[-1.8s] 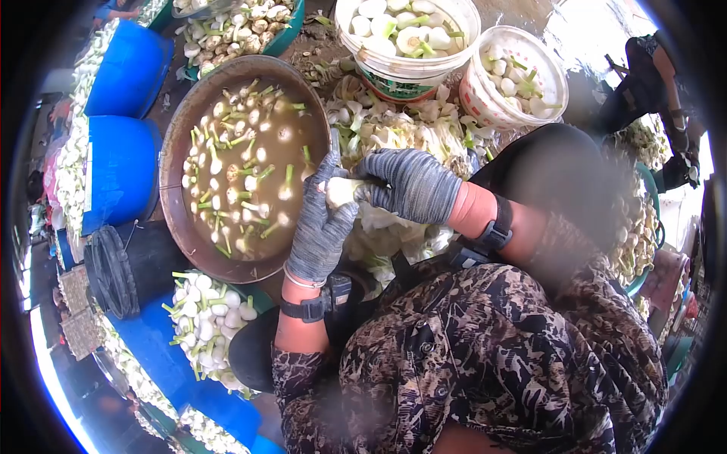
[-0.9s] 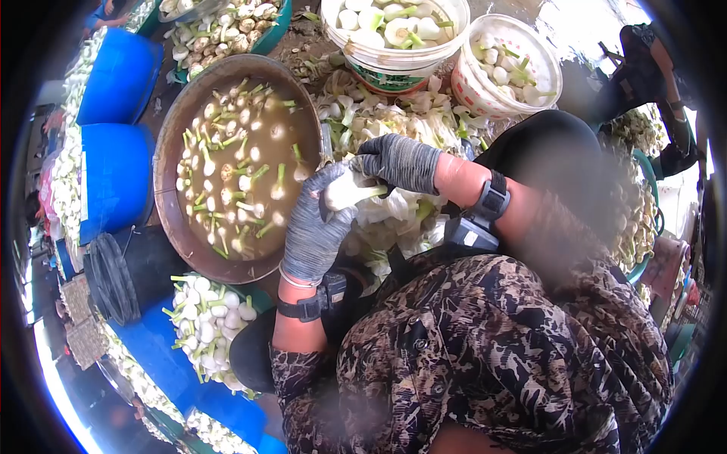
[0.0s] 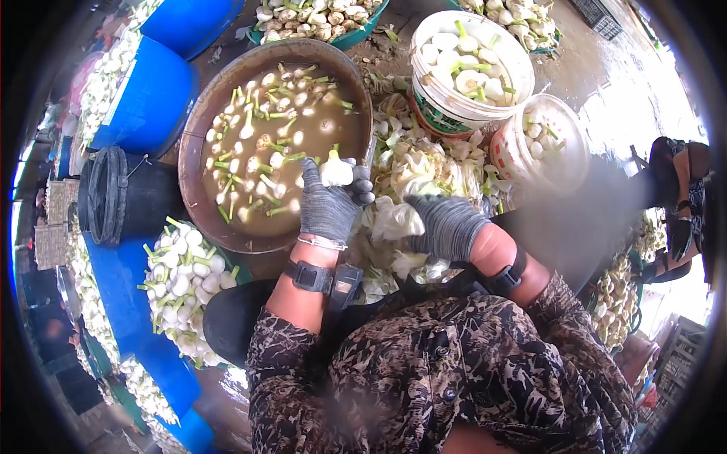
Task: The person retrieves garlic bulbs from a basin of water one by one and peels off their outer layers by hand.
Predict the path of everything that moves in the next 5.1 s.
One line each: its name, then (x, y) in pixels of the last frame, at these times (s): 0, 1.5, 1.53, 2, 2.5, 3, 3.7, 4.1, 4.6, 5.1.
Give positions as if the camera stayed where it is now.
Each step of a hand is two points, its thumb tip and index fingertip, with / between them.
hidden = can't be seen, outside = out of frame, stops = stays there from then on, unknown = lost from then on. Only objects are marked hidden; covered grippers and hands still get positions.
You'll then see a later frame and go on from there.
garlic bulb with green stem: (336, 171) (382, 209) (382, 208) (377, 198) (393, 185) (395, 182) (450, 112) hidden hidden hidden
left hand: (303, 160)/(350, 161) (322, 185)/(319, 179) (329, 189)/(324, 180) (318, 176)/(319, 174) (392, 197)/(391, 172) (394, 191)/(388, 164) (434, 103)/(449, 106) (540, 107)/(540, 104) (331, 162)/(333, 159) (341, 180)/(345, 158)
right hand: (409, 233)/(413, 202) (396, 228)/(395, 212) (396, 228)/(395, 212) (393, 214)/(394, 203) (417, 189)/(417, 176) (438, 158)/(441, 152) (391, 237)/(388, 228) (397, 225)/(390, 211) (401, 229)/(405, 224) (390, 192)/(394, 189)

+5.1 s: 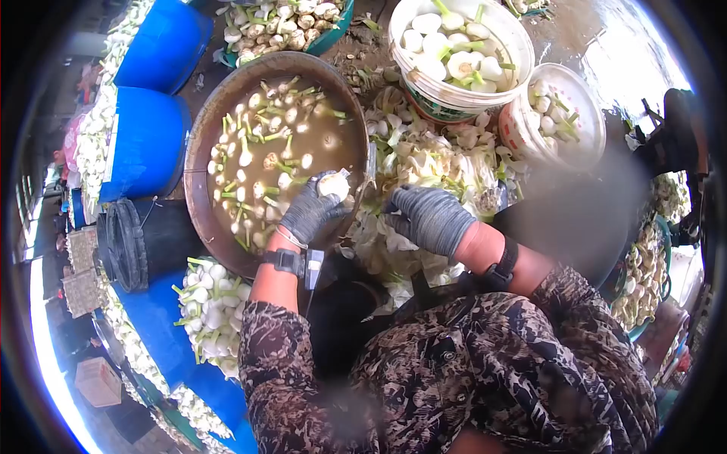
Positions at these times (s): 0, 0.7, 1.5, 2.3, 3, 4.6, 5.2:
garlic bulb with green stem: (333, 186) (393, 234) (370, 219) (372, 222) (383, 244) (545, 116) hidden
left hand: (344, 203)/(343, 178) (394, 232)/(381, 199) (373, 219)/(356, 192) (368, 219)/(358, 190) (407, 252)/(391, 204) (503, 123)/(494, 86) (333, 141)/(326, 142)
right hand: (392, 216)/(397, 210) (412, 217)/(419, 209) (400, 209)/(405, 201) (405, 216)/(402, 201) (418, 211)/(408, 188) (416, 252)/(406, 237) (402, 221)/(406, 209)

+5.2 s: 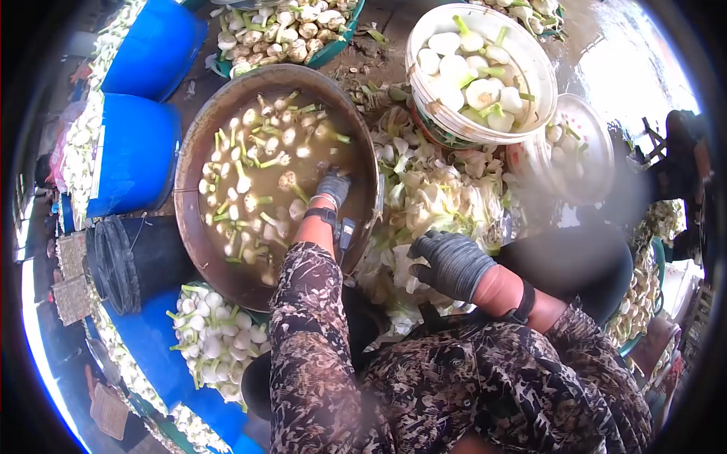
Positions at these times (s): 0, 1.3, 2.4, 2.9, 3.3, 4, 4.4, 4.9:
garlic bulb with green stem: hidden (411, 267) (401, 282) (405, 299) (418, 303) (398, 281) (406, 296) (405, 290)
left hand: (336, 167)/(328, 166) (417, 280)/(401, 241) (389, 299)/(400, 247) (420, 315)/(412, 255) (439, 330)/(423, 260) (408, 293)/(388, 247) (417, 301)/(399, 253) (399, 296)/(407, 255)
right hand: (418, 269)/(420, 254) (441, 259)/(446, 252) (465, 201)/(470, 189) (426, 295)/(421, 280) (424, 276)/(428, 262) (440, 276)/(439, 262) (421, 289)/(425, 278) (434, 242)/(431, 243)

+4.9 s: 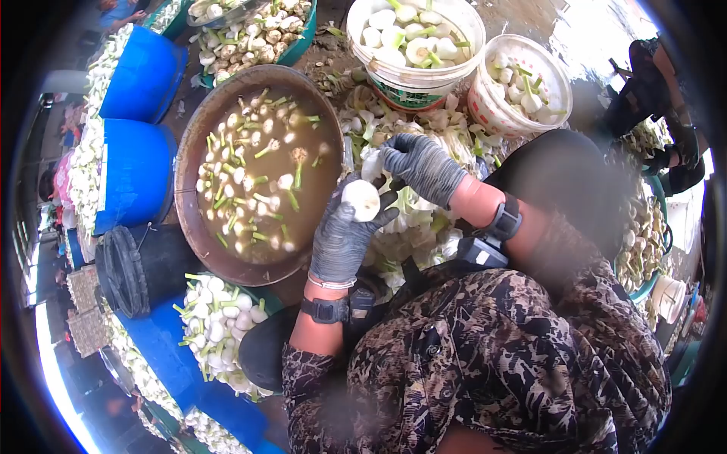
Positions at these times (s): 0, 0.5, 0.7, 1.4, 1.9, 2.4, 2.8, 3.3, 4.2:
garlic bulb with green stem: (360, 201) (350, 173) (366, 160) (381, 143) (397, 146) (505, 78) hidden hidden hidden
garlic bulb with green stem: (300, 155) (300, 155) (300, 155) (300, 155) (300, 155) (300, 155) (300, 155) (317, 160) (366, 174)
left hand: (350, 200)/(359, 173) (327, 173)/(351, 155) (346, 162)/(359, 144) (378, 152)/(374, 131) (395, 153)/(384, 128) (494, 70)/(498, 74) (479, 55)/(481, 55) (308, 148)/(308, 157) (372, 189)/(356, 155)
right hand: (380, 157)/(381, 163) (401, 152)/(408, 145) (395, 162)/(398, 148) (405, 152)/(408, 139) (430, 114)/(434, 118) (397, 215)/(391, 205) (408, 207)/(411, 202) (390, 208)/(395, 202) (385, 165)/(391, 159)

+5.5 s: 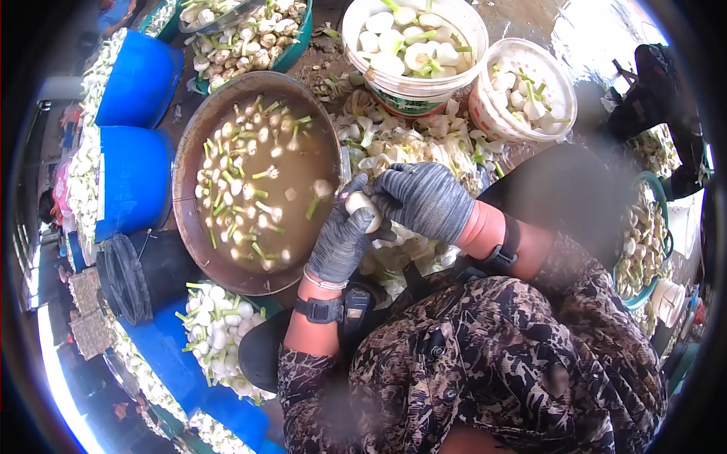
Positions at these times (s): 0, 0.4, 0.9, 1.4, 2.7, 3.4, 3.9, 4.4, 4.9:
garlic bulb with green stem: (362, 209) (365, 210) (358, 201) (378, 175) hidden hidden hidden hidden hidden
garlic bulb with green stem: (323, 188) (323, 188) (323, 188) (323, 188) hidden (353, 190) (359, 199) (356, 192) (344, 195)
left hand: (368, 210)/(370, 186) (382, 223)/(363, 179) (370, 214)/(345, 175) (387, 196)/(377, 165) (327, 183)/(322, 181) (365, 205)/(345, 171) (374, 213)/(353, 180) (371, 204)/(350, 173) (329, 202)/(342, 168)
right hand: (382, 203)/(381, 192) (380, 195)/(380, 187) (370, 206)/(376, 195) (394, 173)/(402, 169) (392, 184)/(400, 168) (383, 175)/(389, 172) (398, 156)/(406, 154) (380, 178)/(387, 172) (397, 162)/(393, 147)

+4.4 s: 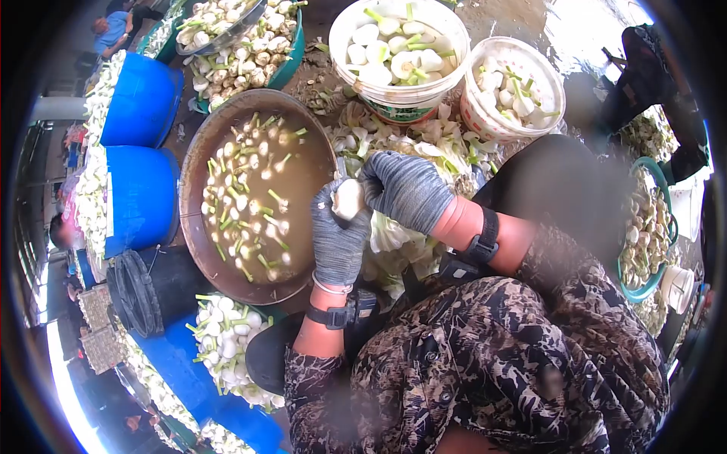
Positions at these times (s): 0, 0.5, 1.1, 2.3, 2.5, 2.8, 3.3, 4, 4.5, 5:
garlic bulb with green stem: (348, 199) (337, 202) (361, 212) (359, 196) (339, 187) (341, 174) (353, 77) (366, 135) (344, 77) hidden
left hand: (363, 209)/(341, 182) (321, 209)/(333, 177) (377, 226)/(356, 190) (365, 208)/(347, 178) (339, 198)/(327, 176) (343, 187)/(321, 165) (343, 83)/(346, 78) (369, 141)/(356, 135) (351, 88)/(351, 76) (296, 198)/(297, 191)
right hand: (368, 184)/(375, 178) (381, 167)/(377, 154) (368, 196)/(372, 192) (391, 151)/(397, 159) (402, 162)/(411, 153) (375, 197)/(380, 186) (395, 219)/(395, 216) (396, 134)/(404, 136) (400, 193)/(414, 186) (375, 214)/(391, 208)

